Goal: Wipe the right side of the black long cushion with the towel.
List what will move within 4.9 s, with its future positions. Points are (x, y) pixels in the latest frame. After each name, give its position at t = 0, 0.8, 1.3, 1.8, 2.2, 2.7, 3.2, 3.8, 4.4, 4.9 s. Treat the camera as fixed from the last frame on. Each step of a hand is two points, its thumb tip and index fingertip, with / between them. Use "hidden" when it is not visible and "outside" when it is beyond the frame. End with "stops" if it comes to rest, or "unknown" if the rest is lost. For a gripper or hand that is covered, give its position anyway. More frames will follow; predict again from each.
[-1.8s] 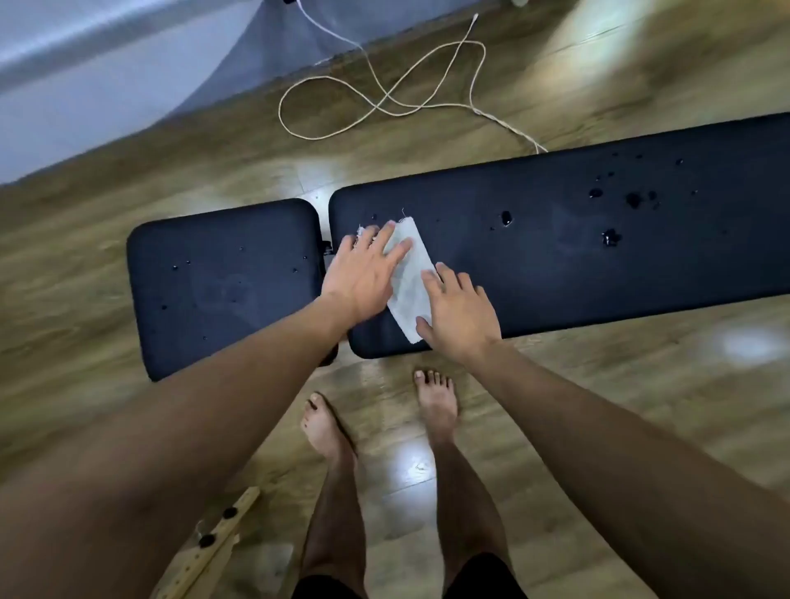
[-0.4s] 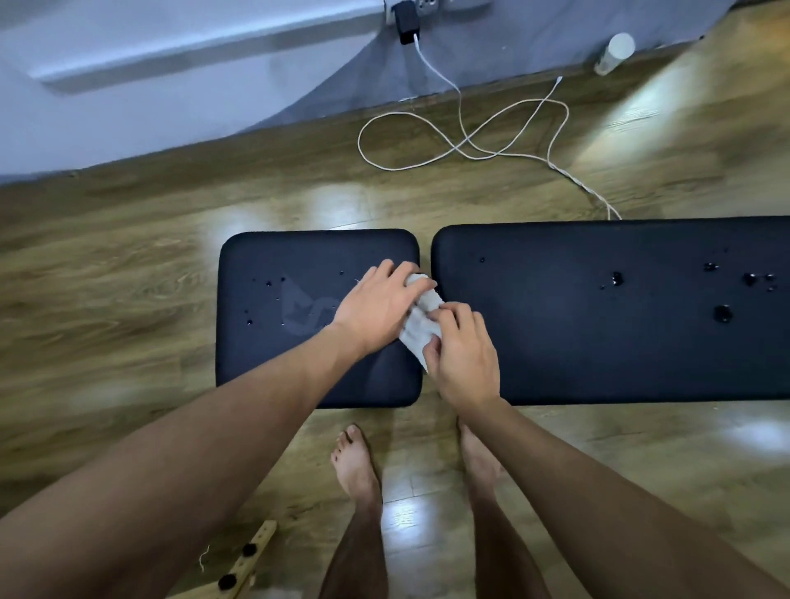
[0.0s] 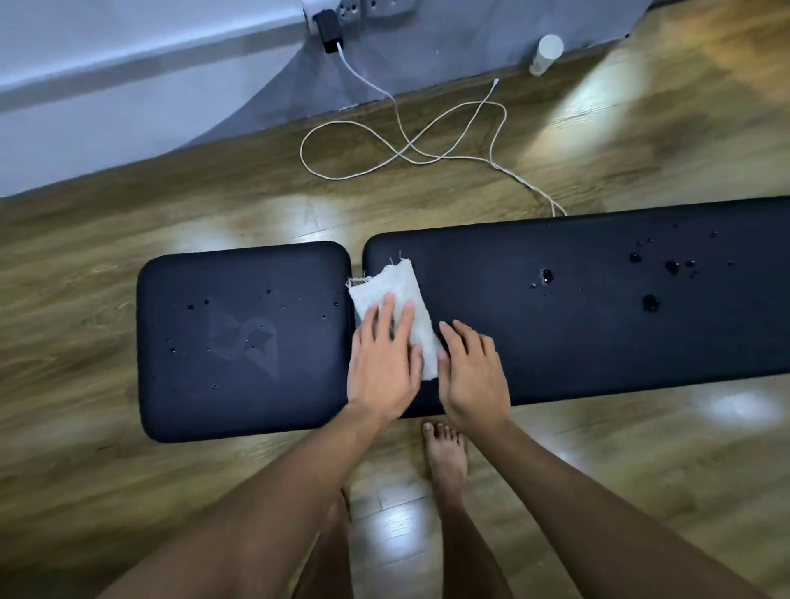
white frayed towel: (394, 321) (403, 322) (415, 256) (415, 349) (416, 348) (431, 349) (499, 347) (690, 329) outside outside
left hand: (413, 344)/(403, 304) (450, 348)/(412, 308) (440, 289)/(428, 239) (457, 383)/(429, 338) (448, 362)/(420, 319) (464, 360)/(438, 317) (482, 341)/(461, 342) (673, 325)/(662, 324) outside/(778, 309) (752, 337)/(748, 299)
right hand: (445, 352)/(447, 328) (496, 356)/(500, 318) (496, 356)/(500, 318) (495, 356)/(501, 317) (496, 357)/(501, 319) (516, 361)/(511, 322) (509, 356)/(519, 335) (715, 341)/(722, 314) outside (783, 337)/outside

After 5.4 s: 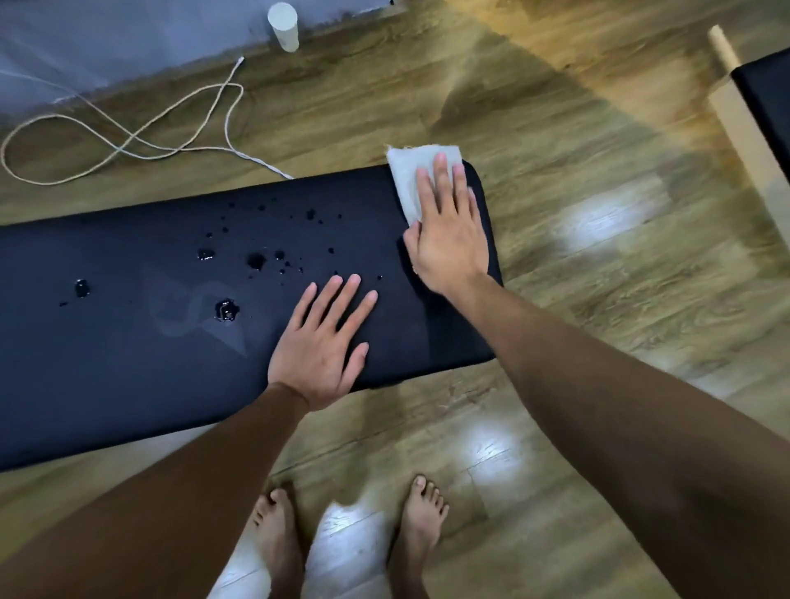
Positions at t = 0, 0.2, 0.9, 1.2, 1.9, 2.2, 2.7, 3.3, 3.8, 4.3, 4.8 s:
white frayed towel: (433, 204) (451, 253) (460, 327) (472, 345) (450, 240) (451, 314) (421, 239) (388, 262) (387, 336) (341, 202) (362, 319)
left hand: (362, 338)/(365, 289) (361, 338)/(364, 289) (362, 340)/(363, 290) (362, 340)/(363, 289) (361, 340)/(364, 289) (362, 340)/(365, 290) (362, 341)/(366, 289) (316, 331)/(301, 278) (315, 332)/(300, 278) (313, 333)/(300, 279) (262, 336)/(241, 284)
right hand: (420, 227)/(431, 176) (438, 288)/(449, 237) (424, 234)/(450, 190) (441, 341)/(466, 297) (430, 254)/(439, 206) (437, 320)/(437, 277) (409, 248)/(408, 204) (373, 258)/(371, 212) (371, 350)/(375, 301) (334, 210)/(334, 177) (347, 331)/(347, 290)

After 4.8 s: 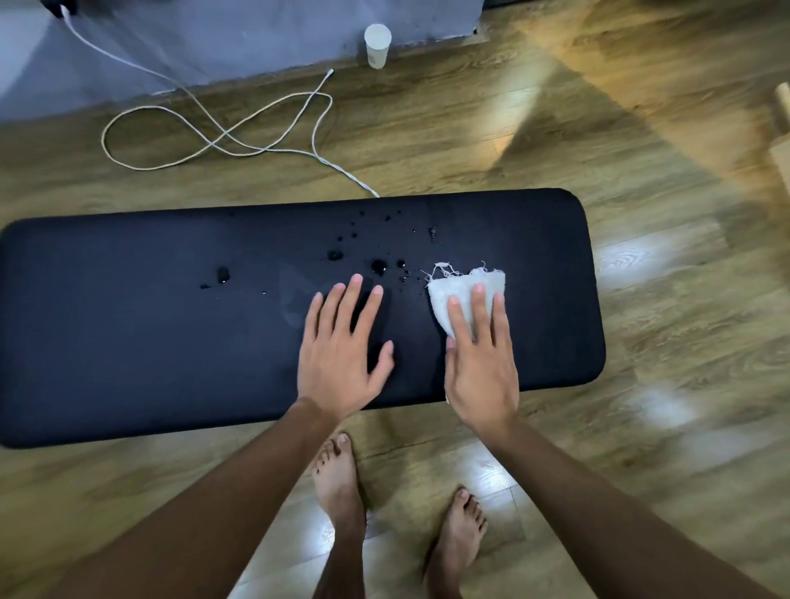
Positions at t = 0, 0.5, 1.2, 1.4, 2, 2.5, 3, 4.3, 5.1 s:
white frayed towel: (472, 331) (434, 231) (416, 229) (413, 228) (422, 302) (412, 282) (400, 315) (360, 277) (330, 247)
left hand: (383, 337)/(368, 287) (353, 337)/(338, 285) (353, 339)/(339, 285) (352, 339)/(339, 286) (351, 337)/(339, 284) (349, 335)/(333, 283) (297, 345)/(278, 290) (292, 340)/(280, 287) (290, 341)/(280, 288)
right hand: (457, 340)/(458, 302) (423, 238)/(417, 196) (403, 240)/(403, 198) (399, 237)/(398, 193) (413, 313)/(401, 265) (406, 298)/(395, 252) (382, 315)/(381, 275) (354, 303)/(343, 259) (326, 262)/(310, 221)

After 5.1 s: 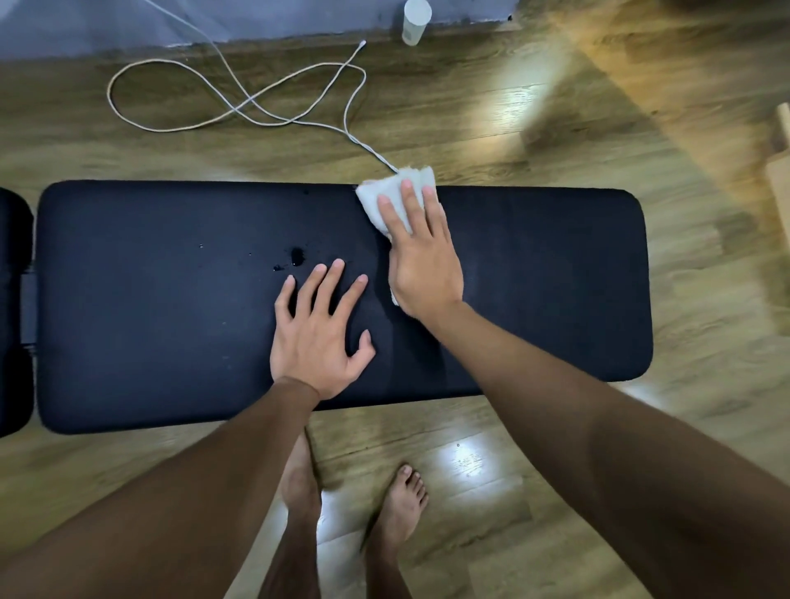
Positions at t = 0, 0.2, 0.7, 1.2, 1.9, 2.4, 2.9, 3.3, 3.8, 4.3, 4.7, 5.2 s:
white frayed towel: (409, 235) (416, 297) (407, 311) (386, 241) (367, 229) (371, 356) (354, 225) (348, 329) (322, 272) (302, 334) (293, 227) (284, 350)
left hand: (362, 328)/(354, 273) (363, 331)/(354, 274) (307, 330)/(285, 270) (311, 331)/(291, 271) (307, 329)/(290, 270) (306, 329)/(290, 270) (305, 326)/(291, 269) (267, 338)/(261, 282) (204, 310)/(190, 251) stops
right hand: (404, 250)/(390, 206) (409, 316)/(397, 269) (396, 322)/(384, 277) (376, 261)/(368, 211) (353, 232)/(351, 184) (364, 361)/(353, 316) (344, 231)/(341, 183) (337, 336)/(333, 287) (307, 271)/(302, 219) (292, 343)/(286, 294) (282, 234)/(274, 187) (269, 365)/(266, 314)

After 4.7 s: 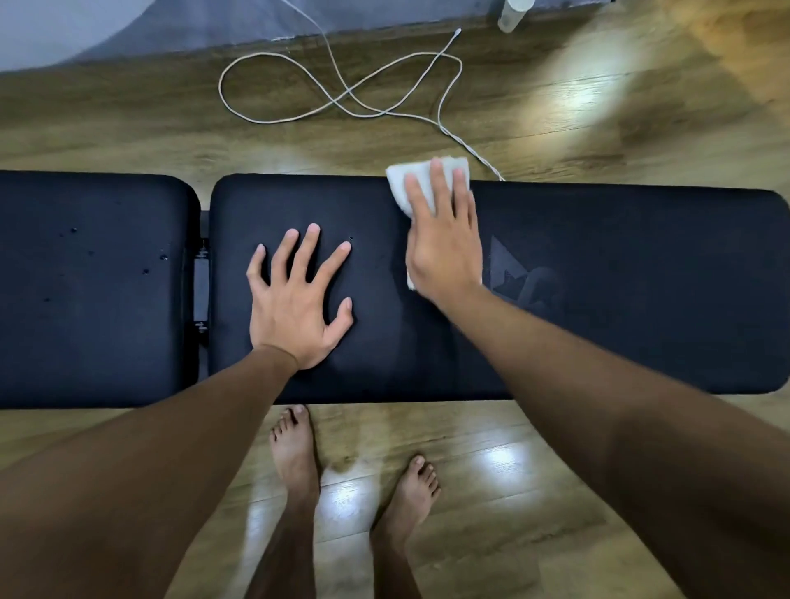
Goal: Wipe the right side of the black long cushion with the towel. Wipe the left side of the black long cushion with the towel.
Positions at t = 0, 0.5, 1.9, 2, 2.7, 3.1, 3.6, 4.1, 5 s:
white frayed towel: (434, 222) (422, 341) (363, 207) (363, 203) (355, 303) (356, 305) (357, 301) (342, 232) (317, 267)
left hand: (345, 296)/(337, 242) (346, 296)/(338, 242) (291, 301)/(286, 249) (291, 302)/(287, 251) (289, 300)/(286, 249) (300, 294)/(285, 252) (386, 312)/(373, 254) (361, 232)/(364, 174) (331, 276)/(343, 224)
right hand: (424, 229)/(418, 183) (410, 355)/(407, 306) (349, 211)/(351, 160) (350, 205)/(352, 154) (334, 301)/(337, 257) (424, 261)/(437, 225) stops

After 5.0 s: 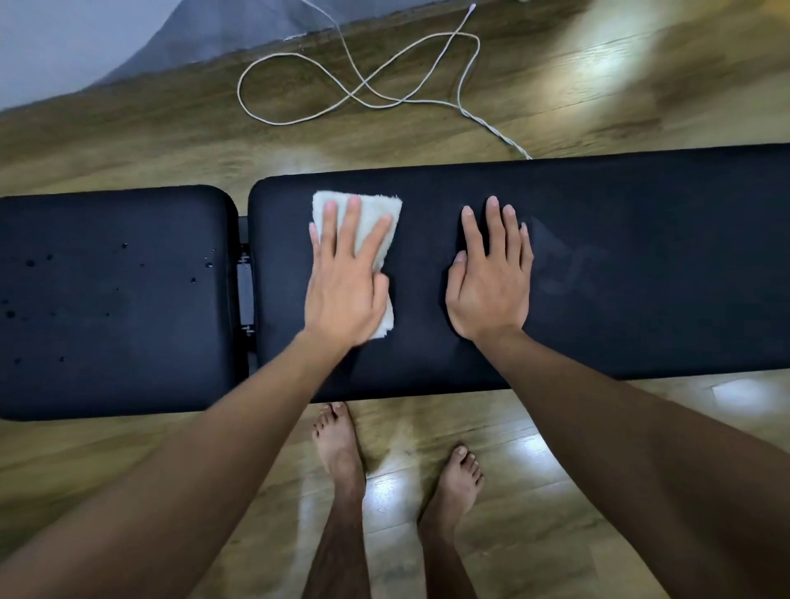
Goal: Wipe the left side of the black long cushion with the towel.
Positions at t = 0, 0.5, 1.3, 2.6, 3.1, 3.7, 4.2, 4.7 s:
white frayed towel: (355, 263) (335, 319) (327, 244) (295, 355) (298, 234) (297, 262) (285, 346) (169, 309)
left hand: (372, 271)/(378, 217) (345, 339)/(359, 280) (335, 260)/(345, 203) (305, 371)/(307, 308) (305, 235)/(312, 179) (308, 284)/(313, 221) (284, 361)/(298, 297) (182, 318)/(174, 261)
right hand: (468, 252)/(477, 208) (468, 252)/(478, 208) (450, 255)/(474, 210) (385, 244)/(399, 195) (387, 245)/(400, 193) (386, 246)/(400, 194) (386, 244)/(400, 195) (273, 263)/(282, 217)

